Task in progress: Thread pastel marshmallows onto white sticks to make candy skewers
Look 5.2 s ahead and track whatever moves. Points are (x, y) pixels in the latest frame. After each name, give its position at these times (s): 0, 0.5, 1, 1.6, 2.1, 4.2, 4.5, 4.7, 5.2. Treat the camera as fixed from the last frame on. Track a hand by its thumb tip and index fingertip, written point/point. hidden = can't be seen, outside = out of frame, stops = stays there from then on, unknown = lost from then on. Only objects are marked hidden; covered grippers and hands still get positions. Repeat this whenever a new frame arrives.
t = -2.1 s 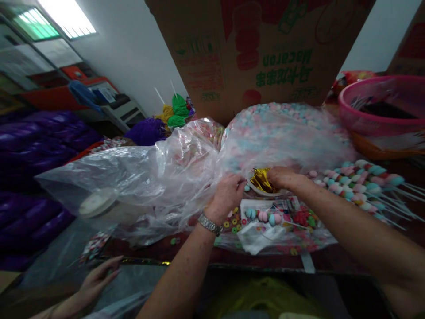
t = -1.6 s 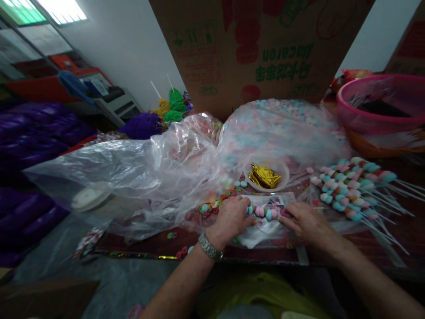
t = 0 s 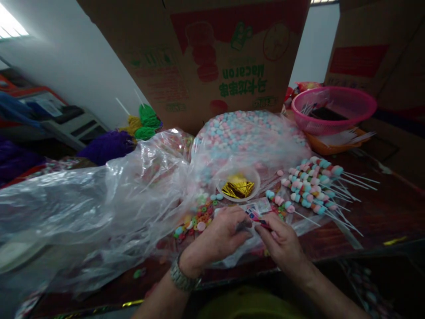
pastel marshmallow skewer: (280, 201) (280, 201) (280, 201) (280, 201) (294, 205) (281, 240) (270, 247) (266, 253) (235, 249)
clear printed candy wrapper: (253, 220) (254, 219) (255, 219) (256, 222) (241, 226) (253, 233) (256, 245) (262, 254) (223, 243)
left hand: (250, 234)/(251, 231) (257, 237)/(255, 234) (255, 241)/(252, 233) (249, 237)/(247, 242) (227, 227)/(233, 226) (245, 240)/(242, 230) (265, 260)/(264, 247) (276, 287)/(281, 241) (207, 217)/(216, 209)
right hand: (258, 228)/(258, 237) (263, 229)/(266, 240) (263, 227)/(267, 238) (274, 216)/(279, 233) (319, 221)/(310, 211) (311, 248)/(302, 252) (296, 251)/(291, 259) (285, 252)/(280, 260) (255, 262)/(260, 280)

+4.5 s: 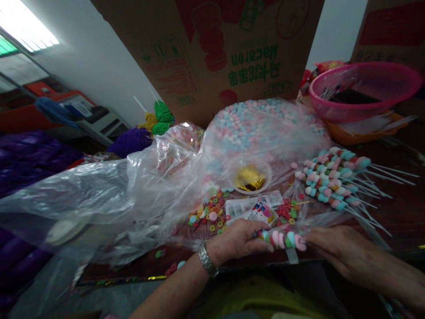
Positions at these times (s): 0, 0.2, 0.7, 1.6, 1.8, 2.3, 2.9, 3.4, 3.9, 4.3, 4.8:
pastel marshmallow skewer: (280, 239) (276, 245) (243, 240) (234, 223) (232, 221) (229, 208) (241, 224) (246, 226) (237, 267) (230, 258) (221, 248)
clear printed candy wrapper: (266, 236) (272, 245) (232, 232) (235, 222) (233, 222) (232, 210) (246, 223) (247, 224) (238, 266) (231, 258) (223, 248)
left hand: (274, 251)/(273, 238) (286, 277)/(292, 234) (216, 207)/(225, 199) (217, 198)/(225, 194) (216, 186)/(220, 189) (243, 204)/(250, 221) (235, 231)/(232, 208) (252, 229)/(253, 238) (260, 239)/(258, 250) (256, 254)/(259, 251) (231, 220)/(231, 226)
right hand: (308, 245)/(302, 252) (296, 245)/(291, 252) (265, 252)/(269, 270) (250, 233)/(252, 250) (246, 241)/(251, 256) (246, 234)/(251, 250) (259, 232)/(272, 246) (254, 225)/(255, 233) (261, 239)/(244, 233) (262, 258)/(268, 271) (243, 181)/(246, 180)

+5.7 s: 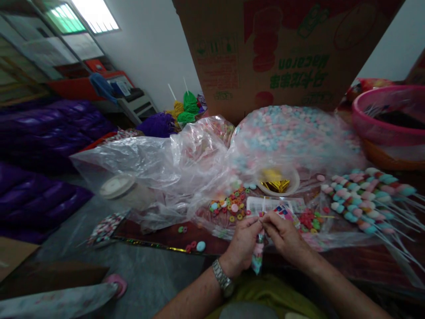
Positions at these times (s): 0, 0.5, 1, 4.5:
gold twist tie: (262, 220) (267, 224) (272, 227) hidden
left hand: (270, 221)/(265, 229) (270, 225)/(267, 239) (272, 234)/(273, 220) (274, 212)/(273, 217)
right hand: (265, 225)/(265, 235) (271, 229)/(268, 209) (272, 232)/(267, 236) (372, 255)/(375, 238)

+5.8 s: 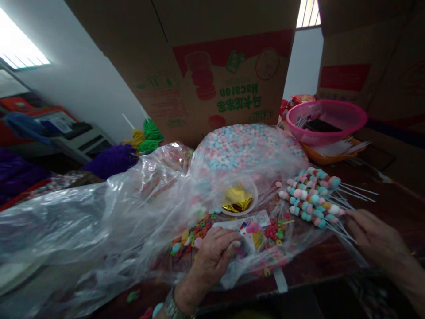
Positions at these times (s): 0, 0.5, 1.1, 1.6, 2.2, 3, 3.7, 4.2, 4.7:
pastel marshmallow skewer: (319, 201) (290, 250) (264, 270) (254, 266) (255, 278) (252, 266) (219, 260) (221, 258) (221, 254)
clear printed candy wrapper: (249, 235) (255, 249) (260, 271) (249, 266) (249, 266) (251, 267) (216, 260) (218, 258) (219, 254)
left hand: (238, 245)/(244, 243) (246, 255)/(250, 252) (283, 300)/(272, 280) (258, 285)/(242, 268) unknown
right hand: (343, 220)/(337, 219) (338, 257)/(313, 250) (278, 269)/(271, 276) (278, 266)/(277, 276) (285, 272)/(283, 283) (268, 263)/(273, 277) (251, 280)/(253, 295) (240, 277)/(243, 298) (242, 280)/(243, 292)

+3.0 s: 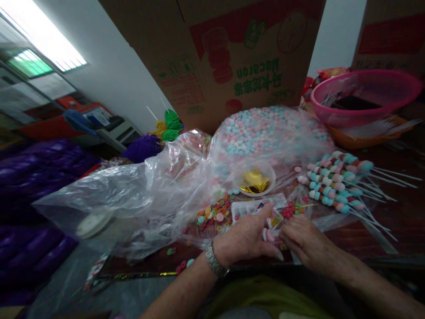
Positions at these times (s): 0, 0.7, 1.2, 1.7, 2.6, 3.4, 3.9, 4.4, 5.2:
pastel marshmallow skewer: (269, 235) (239, 227) (241, 225) (240, 222) (242, 216) (258, 215) (259, 219) (258, 219) (253, 212)
clear printed candy wrapper: (268, 235) (236, 226) (239, 224) (239, 222) (241, 215) (255, 214) stops
left hand: (277, 254)/(269, 204) (217, 194)/(223, 202) (221, 194)/(234, 202) (217, 191)/(230, 201) (233, 193)/(242, 208) (236, 186)/(245, 195) (238, 183)/(245, 191) (240, 186)/(246, 196) (254, 201)/(261, 207)
right hand: (284, 234)/(289, 247) (268, 246)/(269, 258) (258, 242)/(260, 259) (259, 245)/(260, 255) (269, 231)/(263, 232) (286, 229)/(276, 225) (282, 238)/(286, 253) (289, 235)/(280, 229) (268, 232)/(269, 247)

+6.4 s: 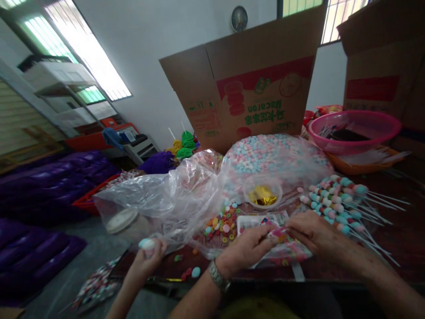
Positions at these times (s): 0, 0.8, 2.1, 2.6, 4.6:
pastel marshmallow skewer: (277, 235) (260, 225) (231, 242) (233, 239) (227, 246)
clear printed candy wrapper: (277, 235) (260, 225) (231, 242) (233, 239) (227, 246)
left hand: (277, 239)/(278, 239) (261, 220)/(269, 216) (229, 236)/(238, 246) (234, 234)/(239, 242) (230, 222)/(230, 227)
right hand: (285, 228)/(293, 239) (266, 231)/(261, 231) (234, 245)/(239, 257) (240, 236)/(240, 244) (256, 191)/(253, 194)

